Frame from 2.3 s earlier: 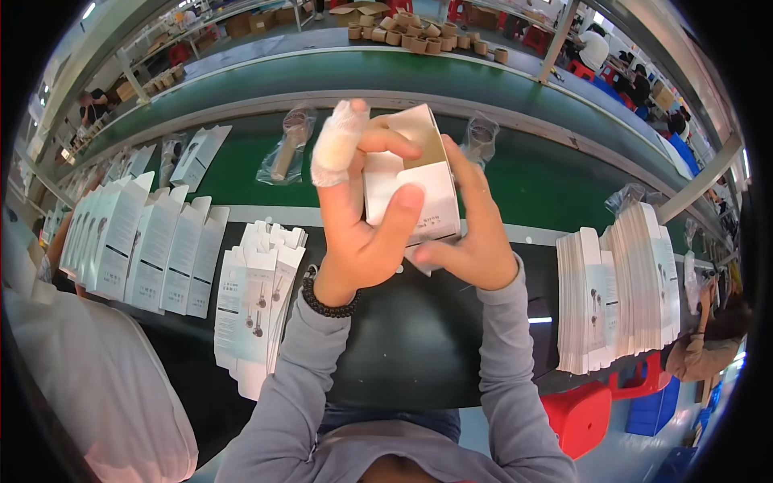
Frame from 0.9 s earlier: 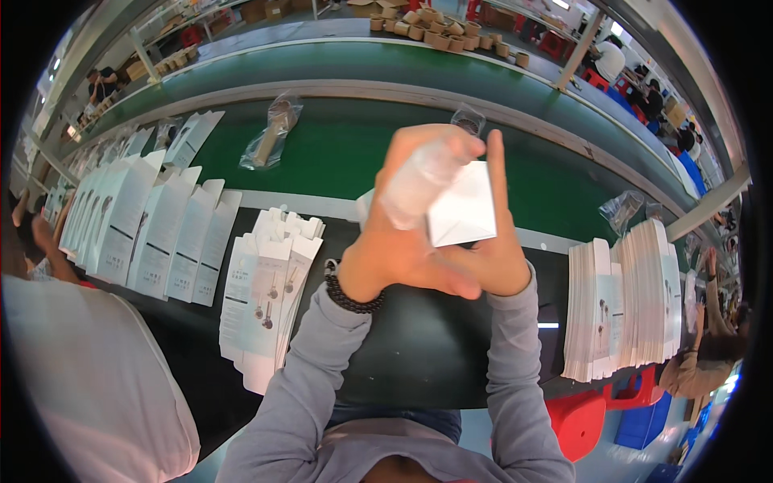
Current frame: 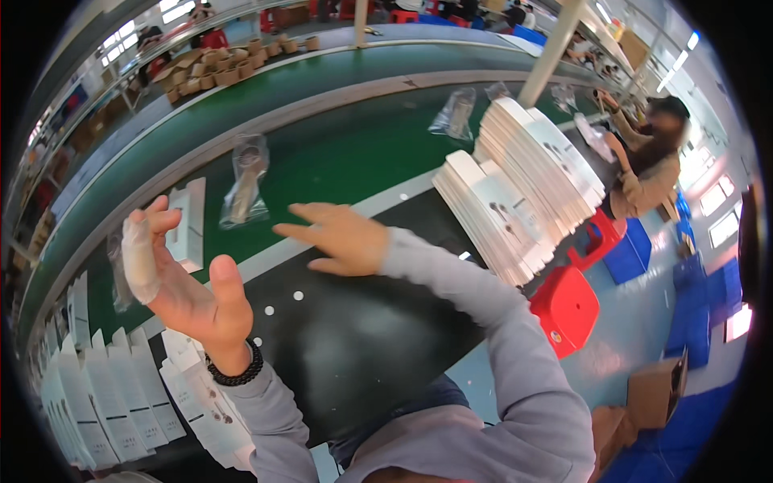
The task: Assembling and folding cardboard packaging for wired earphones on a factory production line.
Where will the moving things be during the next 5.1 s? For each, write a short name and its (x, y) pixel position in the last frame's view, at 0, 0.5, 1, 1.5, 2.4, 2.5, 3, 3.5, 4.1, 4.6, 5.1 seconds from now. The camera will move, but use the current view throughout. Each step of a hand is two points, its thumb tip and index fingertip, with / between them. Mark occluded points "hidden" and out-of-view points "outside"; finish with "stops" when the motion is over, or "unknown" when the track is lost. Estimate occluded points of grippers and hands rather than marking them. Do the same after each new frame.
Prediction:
stack of flat white cartons: (495, 217) (500, 214) (491, 215) (498, 215) (493, 212) (486, 207) (370, 290) (368, 304) (394, 328) stops
white printed product carton: hidden hidden hidden hidden hidden hidden hidden hidden (345, 199) (345, 212) (330, 219)
left hand: (223, 259)/(126, 219) (395, 197)/(368, 154) (451, 169)/(424, 164) (462, 169)/(418, 152) (480, 197)/(437, 184) (462, 190)/(418, 179) (347, 266)/(306, 247) (347, 275)/(308, 214) (414, 313)/(397, 173) (366, 273)/(347, 154) (350, 261)/(317, 162)
right hand: (314, 262)/(281, 225) (504, 270)/(517, 237) (492, 277)/(505, 243) (497, 278)/(509, 245) (498, 285)/(507, 256) (497, 294)/(507, 266) (404, 372)/(385, 340) (408, 382)/(376, 360) (480, 129)/(508, 74) (397, 154)/(386, 94) (380, 193)/(363, 115)

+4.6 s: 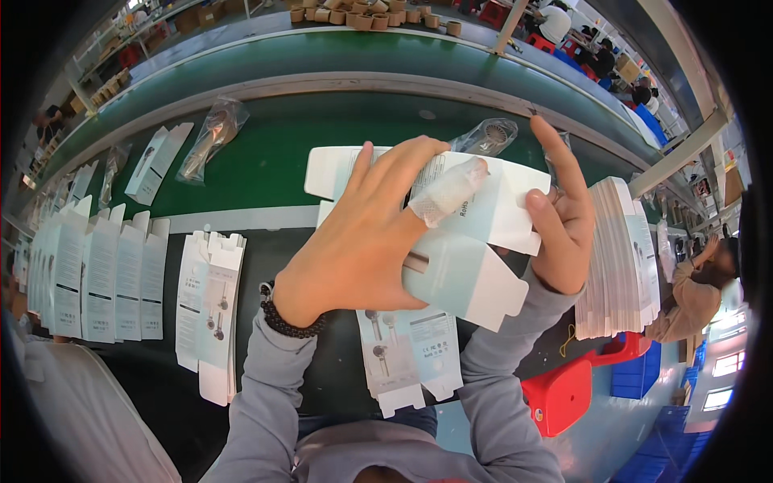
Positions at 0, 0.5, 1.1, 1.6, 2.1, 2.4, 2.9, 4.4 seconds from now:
white printed product carton: (441, 223) (422, 222) (415, 164) (377, 246) (388, 220) (416, 204) (467, 176) (448, 208)
left hand: (425, 290)/(479, 167) (417, 272)/(442, 158) (437, 254)/(319, 91) (326, 278)/(283, 92) (267, 323)/(242, 147) (374, 264)/(361, 283) (484, 297)/(500, 215) (452, 217)/(483, 178)
right hand: (525, 193)/(537, 122) (486, 222)/(505, 130) (363, 240)/(366, 177) (390, 311)/(336, 178) (368, 350)/(396, 136) (384, 320)/(419, 136) (404, 259)/(463, 160) (541, 217)/(504, 136)

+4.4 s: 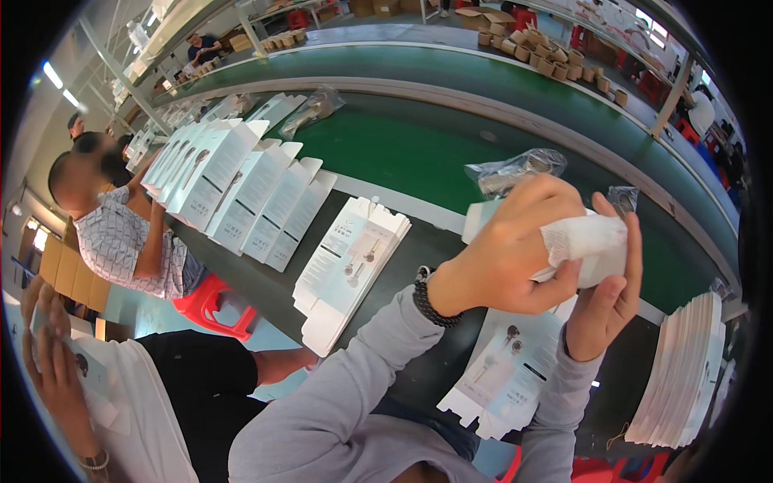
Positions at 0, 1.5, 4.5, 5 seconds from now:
white printed product carton: (568, 248) (572, 251) (533, 175) (533, 175)
left hand: (568, 256)/(598, 232) (552, 368)/(592, 264) (608, 323)/(629, 260) (555, 403)/(582, 367)
right hand: (628, 280)/(624, 208) (530, 275)/(584, 192) unknown

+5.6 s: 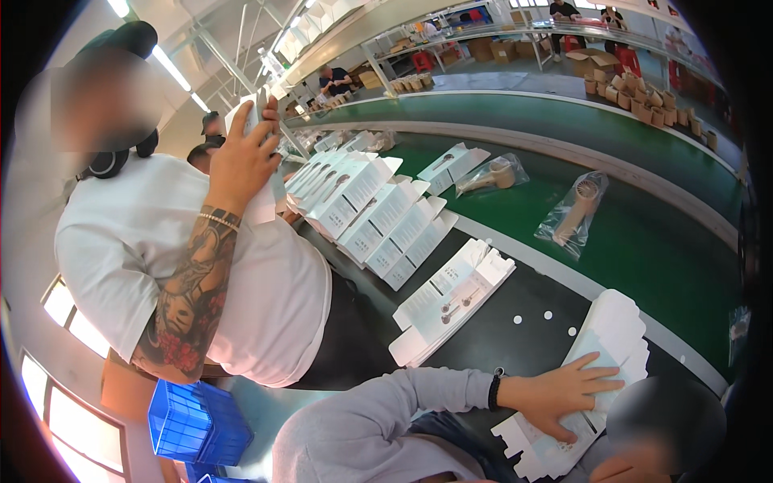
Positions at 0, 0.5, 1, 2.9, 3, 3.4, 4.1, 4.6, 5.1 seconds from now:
left hand: (566, 441)/(605, 410) (534, 448)/(596, 412) (482, 460)/(571, 446) (562, 369)/(576, 351) (561, 367)/(574, 349) (564, 378)/(576, 360) stops
right hand: outside outside outside (547, 360)/(543, 324) (546, 359)/(543, 324) (542, 340)/(549, 314) (535, 341)/(546, 318) (534, 341)/(544, 316) unknown

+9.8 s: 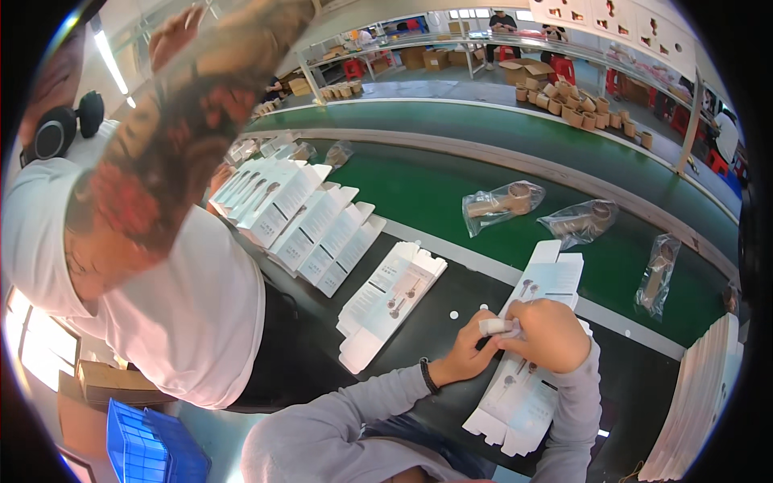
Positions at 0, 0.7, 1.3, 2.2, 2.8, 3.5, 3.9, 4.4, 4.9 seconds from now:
white printed product carton: (543, 292) (533, 293) (552, 308) (576, 243) (571, 241) (612, 233) (577, 248) (579, 254) (556, 264)
left hand: (500, 337)/(509, 325) (519, 359)/(488, 294) (566, 352)/(539, 260) (579, 271)/(550, 208) (533, 243)/(548, 203) (600, 270)/(589, 175) (571, 263)/(572, 181) (574, 248)/(586, 205) (565, 261)/(576, 203)
right hand: (501, 345)/(517, 326) (521, 334)/(533, 332) (588, 328)/(592, 328) (574, 311)/(576, 289) (572, 294)/(567, 278) (595, 277)/(627, 213) (555, 293)/(595, 218) (587, 285)/(612, 225) (583, 273)/(583, 242)

